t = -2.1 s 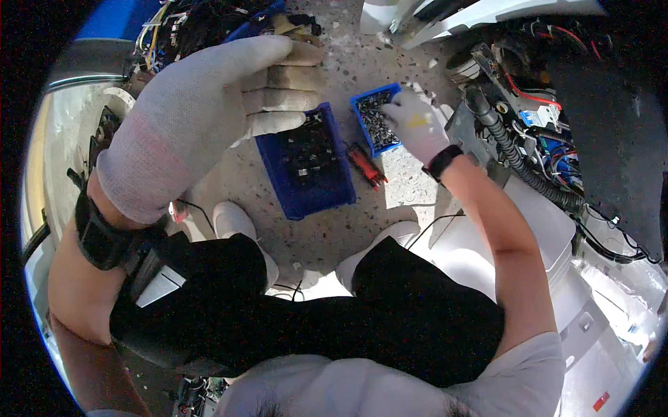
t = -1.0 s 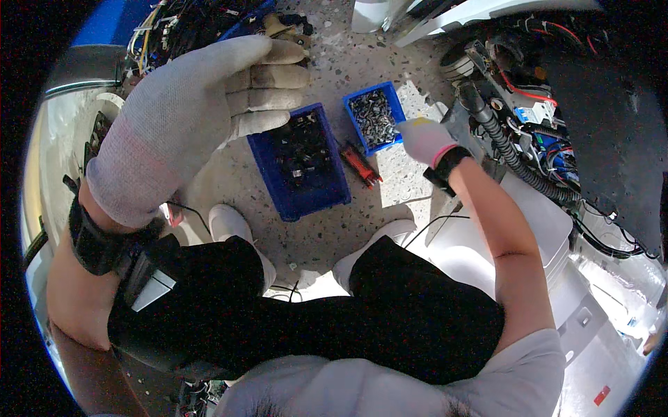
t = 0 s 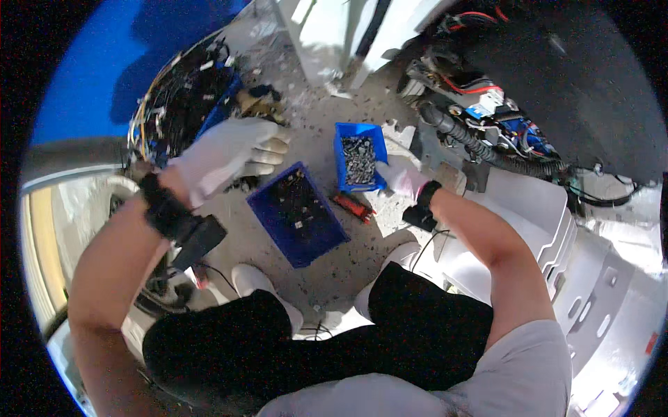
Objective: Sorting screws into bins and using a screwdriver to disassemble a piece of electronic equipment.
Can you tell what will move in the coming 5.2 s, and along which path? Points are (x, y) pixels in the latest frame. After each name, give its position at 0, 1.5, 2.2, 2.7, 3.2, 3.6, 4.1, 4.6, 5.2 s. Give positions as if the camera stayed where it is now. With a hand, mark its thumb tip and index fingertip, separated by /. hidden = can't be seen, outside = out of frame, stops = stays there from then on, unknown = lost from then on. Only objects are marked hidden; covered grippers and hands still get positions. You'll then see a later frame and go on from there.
small blue bin of screws: (360, 157) (371, 174) (377, 167) (376, 160) (384, 162) (381, 169) (381, 177) (382, 178) (378, 182)
left hand: (275, 126)/(285, 139) (348, 162)/(350, 157) (353, 153)/(366, 151) (351, 146)/(368, 143) (363, 152)/(361, 131) (355, 159)/(360, 144) (366, 165)/(358, 148) (371, 171)/(362, 150) (357, 169)/(373, 164)
right hand: (377, 164)/(380, 174) (387, 191)/(391, 185) (400, 194)/(428, 161) (384, 204)/(394, 167) (400, 181)/(405, 155) (396, 189)/(405, 162) (396, 195)/(402, 170) (395, 195)/(405, 168) (388, 212)/(412, 170)

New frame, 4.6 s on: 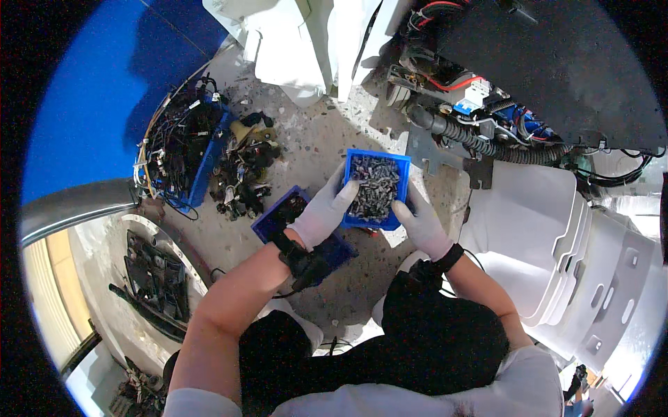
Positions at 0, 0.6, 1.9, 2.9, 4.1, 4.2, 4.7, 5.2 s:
left hand: (361, 184)/(352, 163) (347, 185)/(365, 175) (357, 176)/(367, 168) (353, 169)/(372, 166) (349, 173)/(363, 164) (349, 175)/(362, 165) (360, 188)/(352, 165) (356, 186)/(352, 167)
right hand: (392, 204)/(400, 174) (385, 223)/(406, 175) (395, 191)/(394, 179) (390, 201)/(392, 189) (408, 176)/(406, 163) (409, 178)/(398, 167) (406, 194)/(401, 176) (405, 198)/(403, 178)

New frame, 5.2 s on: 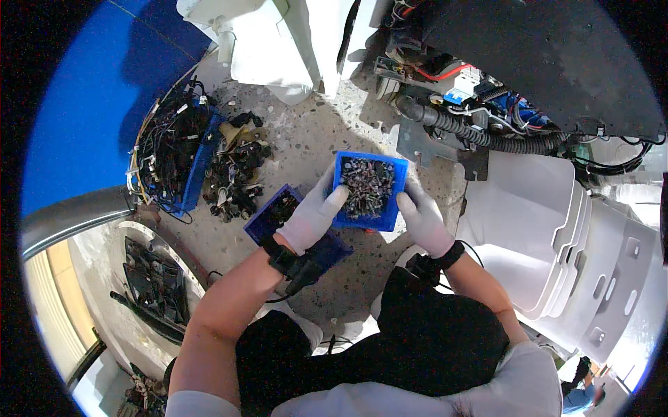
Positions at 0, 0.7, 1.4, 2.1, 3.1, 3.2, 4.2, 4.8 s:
small blue bin of screws: (368, 190) (369, 182) (366, 189) (373, 196) (426, 193) (425, 193) stops
large dark blue bin of parts: (289, 225) (289, 225) (289, 225) (289, 225) (302, 231) (300, 231) (344, 156) (342, 183)
left hand: (348, 184)/(344, 166) (349, 183)/(341, 156) (353, 193)/(353, 168) (361, 192)/(362, 172) (282, 244)/(283, 240) (279, 245)/(280, 239) (322, 165)/(318, 173) (322, 186)/(309, 187)
right hand: (398, 195)/(396, 175) (396, 189)/(395, 170) (385, 219)/(378, 197) (415, 203)/(419, 190) (437, 198)/(440, 195) (437, 198)/(440, 194) (404, 210)/(411, 205) (408, 216)/(415, 209)

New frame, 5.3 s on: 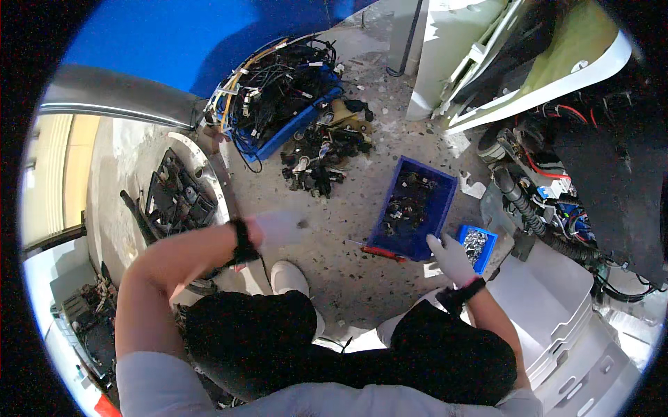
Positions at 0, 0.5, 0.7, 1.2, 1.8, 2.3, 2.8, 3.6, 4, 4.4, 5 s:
small blue bin of screws: (475, 248) (475, 248) (475, 248) (471, 245) (418, 207) (406, 192) (435, 223) stops
large dark blue bin of parts: (413, 207) (358, 173) (356, 173) (362, 174) (368, 171) (367, 166) (366, 167) (366, 167) (368, 166) (381, 178) (390, 205)
red-handled screwdrivers: (383, 253) (383, 253) (383, 253) (383, 253) (383, 253) (383, 253) (383, 253) (446, 249) (444, 238) (465, 242) (461, 245)
left hand: (310, 232)/(301, 226) (287, 236)/(285, 237) (280, 235)/(280, 235) (325, 187)/(307, 176) (332, 170)/(320, 171) (330, 166)/(317, 166) (307, 168)/(300, 161) (250, 194)/(254, 193) (338, 171)/(336, 149) (346, 184)/(354, 165) (351, 223)/(346, 208)
right hand: (429, 238)/(430, 239) (364, 209)/(373, 213) (396, 236)/(405, 225) (480, 255)/(482, 256) (422, 224)/(425, 229) (411, 207)/(415, 215) (390, 268)/(396, 246) (427, 276)/(421, 259) (440, 251)/(445, 237) (456, 256)/(462, 242) (454, 265)/(459, 255)

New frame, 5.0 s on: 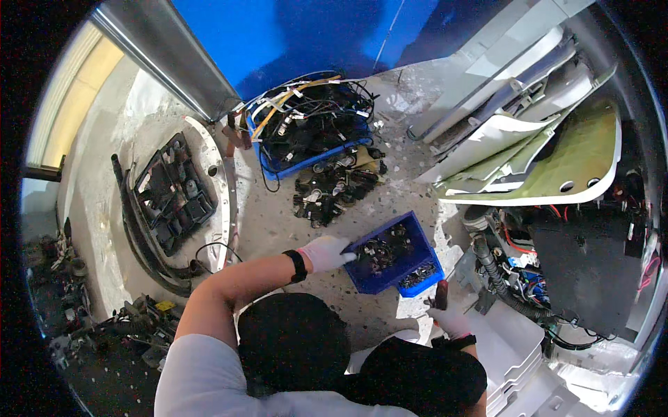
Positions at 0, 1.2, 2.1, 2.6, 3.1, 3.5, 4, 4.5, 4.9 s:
red-handled screwdrivers: (440, 296) (433, 333) (446, 345) (448, 360) (477, 411) outside outside hidden hidden
left hand: (351, 260)/(347, 246) (389, 176)/(387, 155) (446, 218)/(449, 218) (428, 218)/(424, 216) (411, 276)/(405, 271) (282, 409)/(280, 403) unknown
right hand: (429, 312)/(434, 305) (423, 345)/(428, 335) (432, 353)/(438, 344) (436, 368)/(443, 360) outside/(466, 412) outside outside unknown

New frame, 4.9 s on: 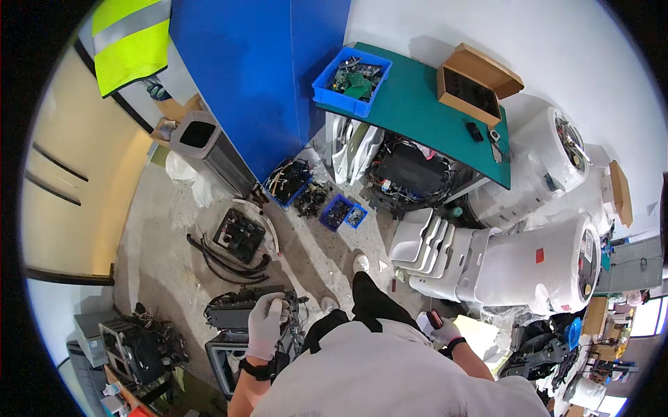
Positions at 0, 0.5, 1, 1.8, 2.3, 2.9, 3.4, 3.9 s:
red-handled screwdrivers: (434, 320) (454, 283) (442, 237) (414, 256) (412, 256) (413, 260) (409, 281) (422, 288)
left hand: (277, 301)/(283, 298) (309, 272)/(314, 269) (281, 225)/(288, 225) (241, 218)/(247, 218) (244, 218)/(250, 217) (256, 210)/(262, 210) (267, 190)/(272, 193) (307, 172)/(310, 176)
right hand: (431, 335)/(436, 328) (455, 295)/(459, 288) (441, 252)/(446, 244) (410, 267)/(416, 264) (408, 267)/(416, 262) (408, 273)/(417, 268) (406, 292)/(411, 290) (414, 297)/(422, 298)

